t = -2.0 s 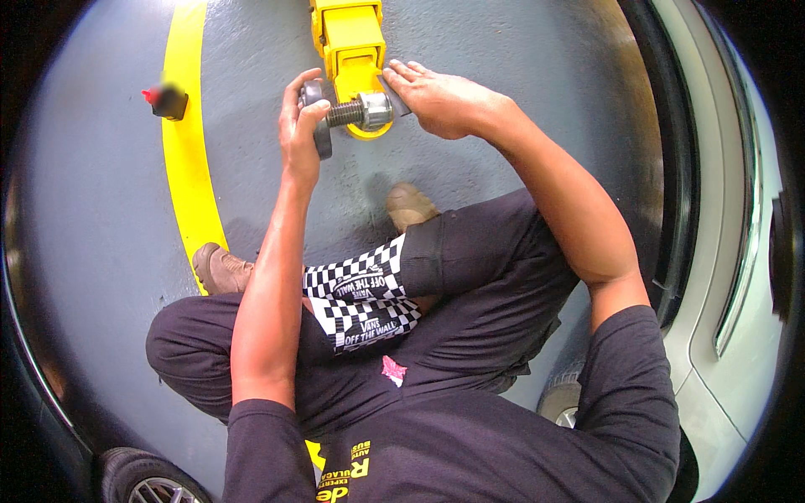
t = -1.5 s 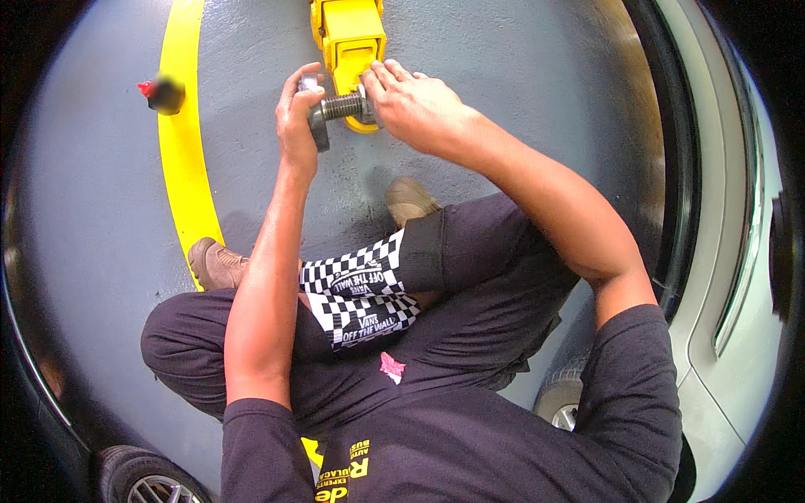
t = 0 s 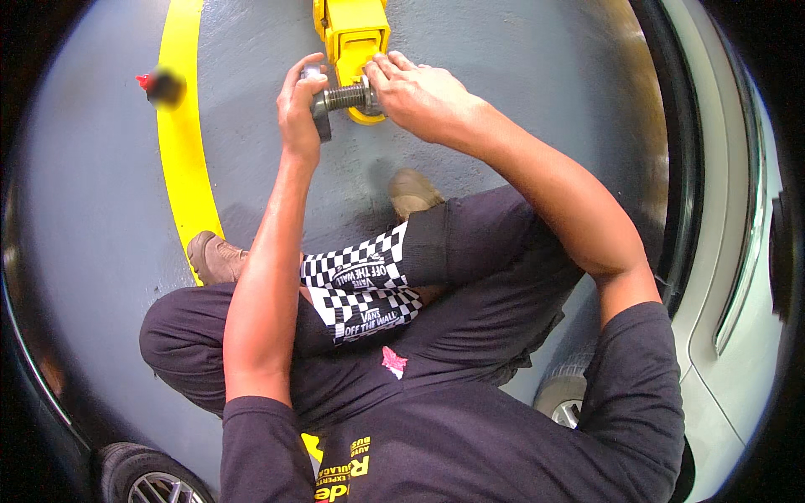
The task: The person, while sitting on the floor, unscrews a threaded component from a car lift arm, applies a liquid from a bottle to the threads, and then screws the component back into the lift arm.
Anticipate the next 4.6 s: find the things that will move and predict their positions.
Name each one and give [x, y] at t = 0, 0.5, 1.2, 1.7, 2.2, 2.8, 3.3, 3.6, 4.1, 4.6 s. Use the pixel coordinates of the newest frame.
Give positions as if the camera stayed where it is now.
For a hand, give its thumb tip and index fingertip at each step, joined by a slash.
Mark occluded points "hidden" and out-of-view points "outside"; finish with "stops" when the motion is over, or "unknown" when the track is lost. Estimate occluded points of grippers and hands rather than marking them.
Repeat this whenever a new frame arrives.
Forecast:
round lift pad with threaded metal stem: [343, 98] [344, 98] [344, 97] [342, 99] [347, 94] [384, 84] [357, 96] [357, 97] [345, 101] [350, 97]
dark gray sandpaper piece: [379, 103] [379, 104] [380, 106] [404, 80] [391, 90] [419, 107] [403, 105] [392, 104] hidden hidden
left hand: [313, 79]/[320, 56] [313, 79]/[321, 59] [315, 78]/[322, 56] [313, 79]/[321, 61] [321, 72]/[327, 53] [361, 57]/[349, 47] [332, 72]/[333, 58] [328, 75]/[332, 62] stops
right hand: [391, 100]/[380, 63] [396, 110]/[379, 74] [401, 103]/[379, 67] [399, 123]/[381, 80] [417, 87]/[393, 53] [445, 108]/[402, 65] [407, 104]/[385, 67] [405, 104]/[383, 66] [400, 111]/[383, 72] [401, 112]/[383, 74]

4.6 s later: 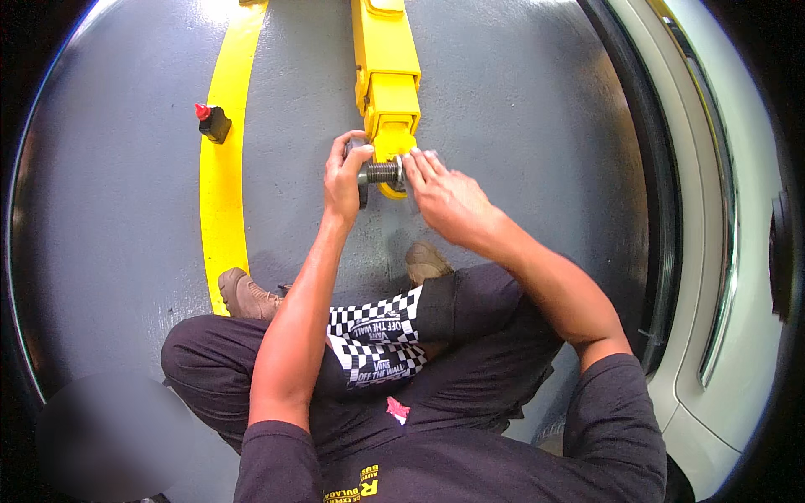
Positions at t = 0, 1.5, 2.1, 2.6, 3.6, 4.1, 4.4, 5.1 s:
dark gray sandpaper piece: hidden hidden hidden hidden [431, 188] [416, 187] [412, 194] [413, 195]
left hand: [361, 149]/[362, 135] [384, 145]/[376, 131] [374, 149]/[370, 137] [358, 148]/[362, 133] stops
right hand: [422, 190]/[409, 155] [441, 176]/[422, 144] [438, 191]/[414, 153] [407, 184]/[405, 147] [422, 156]/[426, 150] [409, 155]/[414, 148] [406, 161]/[410, 152] [404, 159]/[411, 152]

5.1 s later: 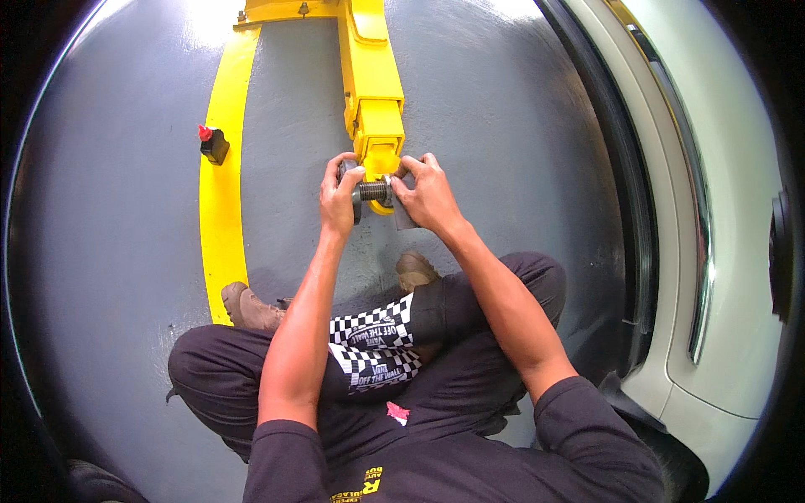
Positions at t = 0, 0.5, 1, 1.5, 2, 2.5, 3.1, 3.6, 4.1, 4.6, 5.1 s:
dark gray sandpaper piece: [404, 209] [412, 190] [400, 207] [409, 190] [415, 206] [416, 201] [406, 199] [407, 190] [425, 180] [402, 212] [405, 196]
right hand: [394, 176]/[401, 169] [400, 165]/[408, 161] [395, 176]/[403, 171] [410, 165]/[414, 158] [413, 171]/[411, 168] [405, 169]/[413, 165] [395, 167]/[406, 165] [398, 159]/[409, 157] [425, 152]/[425, 144] [396, 173]/[404, 169] [395, 159]/[405, 158]

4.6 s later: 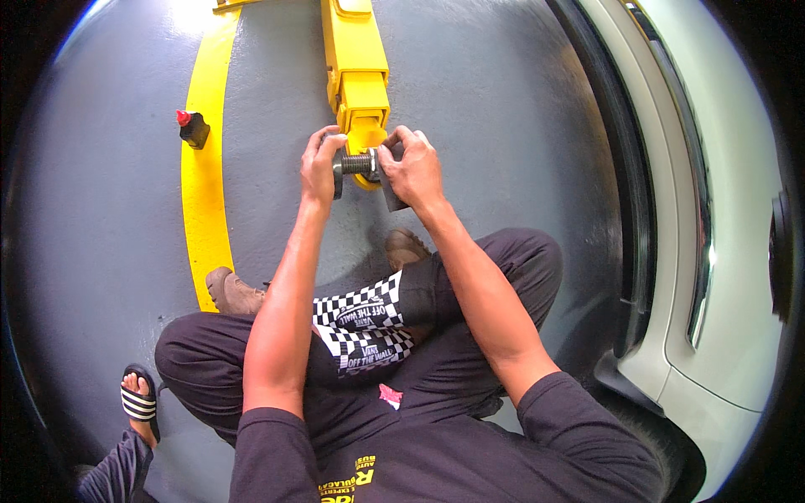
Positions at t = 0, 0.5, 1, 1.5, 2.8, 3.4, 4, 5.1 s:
dark gray sandpaper piece: [392, 187] [396, 170] [400, 168] [394, 180] [395, 175] [396, 176] [388, 181] [393, 169]

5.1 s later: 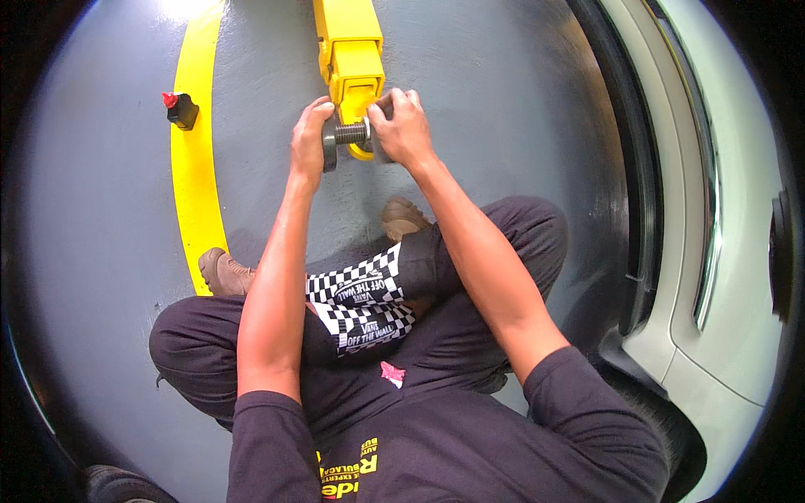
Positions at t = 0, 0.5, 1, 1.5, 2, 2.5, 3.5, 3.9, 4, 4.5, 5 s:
dark gray sandpaper piece: [381, 141] [378, 155] [384, 138] [383, 149] [388, 151] [385, 138] [383, 152] [384, 154] [373, 161] [383, 143] [386, 142]
left hand: [320, 107]/[323, 98] [319, 106]/[322, 100] [323, 103]/[329, 97] [322, 103]/[330, 111] [319, 104]/[327, 103] [328, 117]/[326, 96] [334, 122]/[326, 91] [334, 120]/[328, 96] [326, 121]/[321, 98] [333, 113]/[330, 96] [336, 111]/[333, 98]

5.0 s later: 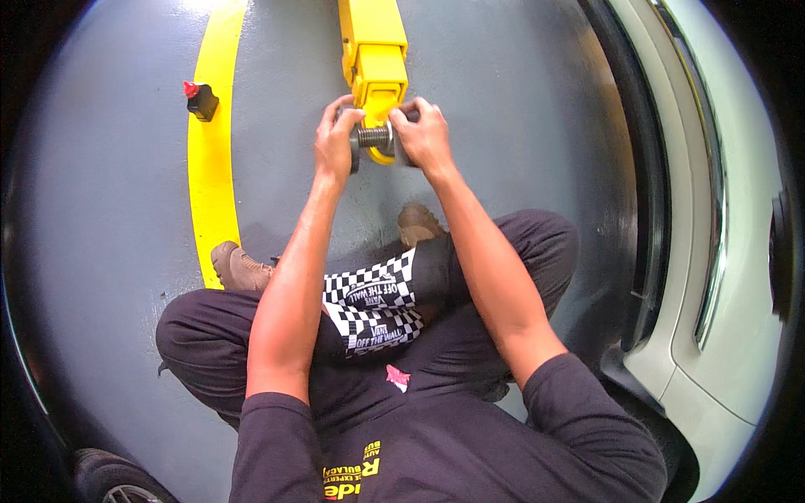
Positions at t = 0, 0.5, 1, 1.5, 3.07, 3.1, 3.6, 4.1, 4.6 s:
dark gray sandpaper piece: [402, 147] [394, 161] [444, 126] [433, 125] [413, 129] [415, 132] [413, 125] stops
left hand: [355, 112]/[352, 99] [346, 114]/[343, 103] [347, 122]/[346, 96] [349, 139]/[341, 97] [351, 120]/[352, 95] stops
right hand: [391, 113]/[401, 111] [386, 124]/[395, 120] [432, 94]/[428, 85] [408, 103]/[408, 92] [403, 142]/[392, 130] stops

